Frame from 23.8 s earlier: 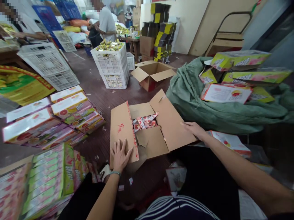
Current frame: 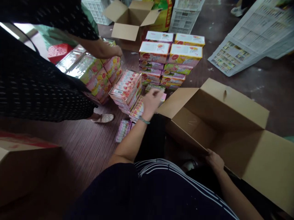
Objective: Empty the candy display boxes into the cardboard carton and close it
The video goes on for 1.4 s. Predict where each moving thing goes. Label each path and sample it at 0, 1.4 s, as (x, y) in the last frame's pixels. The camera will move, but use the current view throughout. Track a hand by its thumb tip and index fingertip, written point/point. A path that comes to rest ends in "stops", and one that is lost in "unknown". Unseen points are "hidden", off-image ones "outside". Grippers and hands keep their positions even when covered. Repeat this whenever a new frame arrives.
empty brown cardboard carton: (216, 131) (213, 123)
left hand: (159, 93)/(158, 95) (142, 136)/(134, 134)
right hand: (207, 154)/(204, 152) (203, 178)/(213, 172)

